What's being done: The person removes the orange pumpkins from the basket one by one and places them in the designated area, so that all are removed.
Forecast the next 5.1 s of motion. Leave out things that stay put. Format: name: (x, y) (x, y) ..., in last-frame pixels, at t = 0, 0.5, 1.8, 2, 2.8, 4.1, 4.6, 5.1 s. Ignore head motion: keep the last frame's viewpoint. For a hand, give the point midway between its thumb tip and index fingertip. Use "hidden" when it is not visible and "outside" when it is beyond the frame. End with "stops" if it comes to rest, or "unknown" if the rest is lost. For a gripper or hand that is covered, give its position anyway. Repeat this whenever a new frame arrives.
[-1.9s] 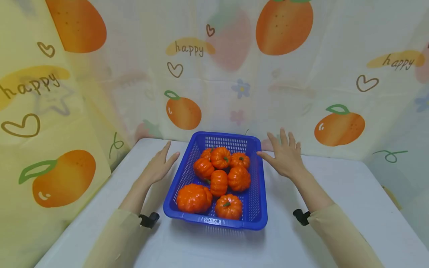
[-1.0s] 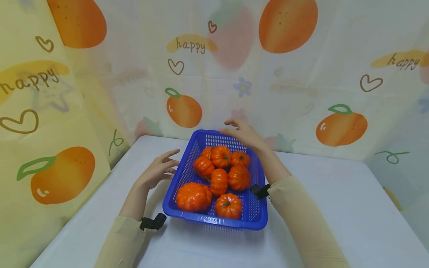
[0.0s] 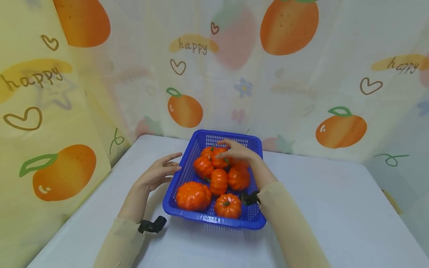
small orange pumpkin: (221, 158) (221, 160) (237, 136) (247, 131) (279, 136) (286, 160) stops
right hand: (213, 150) (217, 157) (232, 127) (243, 124) (275, 134) (284, 157) stops

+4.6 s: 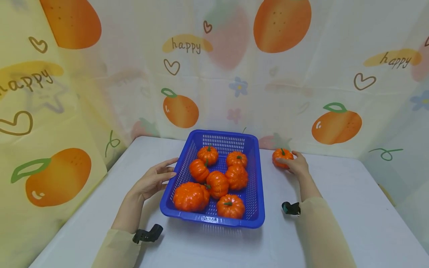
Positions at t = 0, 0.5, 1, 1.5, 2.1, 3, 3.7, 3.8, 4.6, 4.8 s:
small orange pumpkin: (189, 197) (189, 197) (189, 197) (189, 197) (189, 197) (189, 197) (188, 196) (188, 196) (205, 184) (212, 178)
right hand: (281, 154) (283, 155) (284, 154) (289, 141) (238, 137) (190, 175) (181, 191) (182, 191) (197, 181) (203, 175)

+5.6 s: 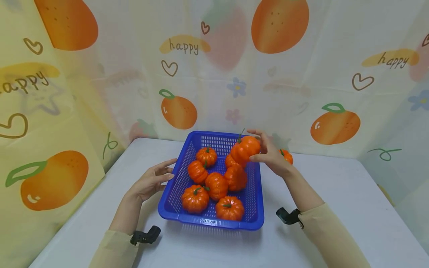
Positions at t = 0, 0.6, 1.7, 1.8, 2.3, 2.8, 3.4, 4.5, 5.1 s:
small orange pumpkin: (246, 149) (286, 133) (308, 156) (307, 157) (308, 163) stops
right hand: (244, 145) (282, 133) (305, 158) (304, 160) (307, 165) (307, 163) (307, 158) (275, 138) (237, 155)

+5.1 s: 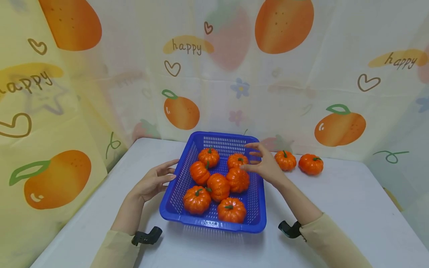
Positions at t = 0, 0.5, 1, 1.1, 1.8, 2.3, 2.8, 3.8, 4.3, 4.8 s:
small orange pumpkin: (218, 187) (218, 187) (218, 186) (218, 187) (218, 185) (220, 175) (232, 156) (284, 141) (317, 142) (341, 150)
right hand: (239, 156) (218, 173) (210, 183) (209, 184) (210, 184) (214, 175) (228, 156) (283, 138) (317, 139) (340, 148)

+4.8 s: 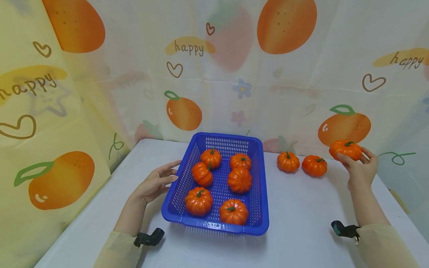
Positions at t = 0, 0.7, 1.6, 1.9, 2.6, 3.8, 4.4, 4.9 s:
small orange pumpkin: (345, 151) (351, 164) (344, 168) stops
right hand: (344, 149) (351, 163) (347, 171) (349, 170) (358, 160) (273, 152) (234, 181) (221, 202)

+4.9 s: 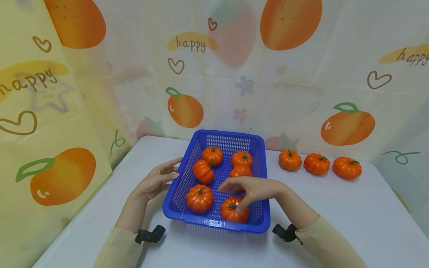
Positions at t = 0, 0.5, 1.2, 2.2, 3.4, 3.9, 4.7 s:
small orange pumpkin: (235, 210) (233, 209) (232, 209) (241, 176) (278, 161) (290, 164) (293, 181)
right hand: (222, 200) (226, 210) (227, 209) (236, 174) (273, 158) (286, 162) (288, 177)

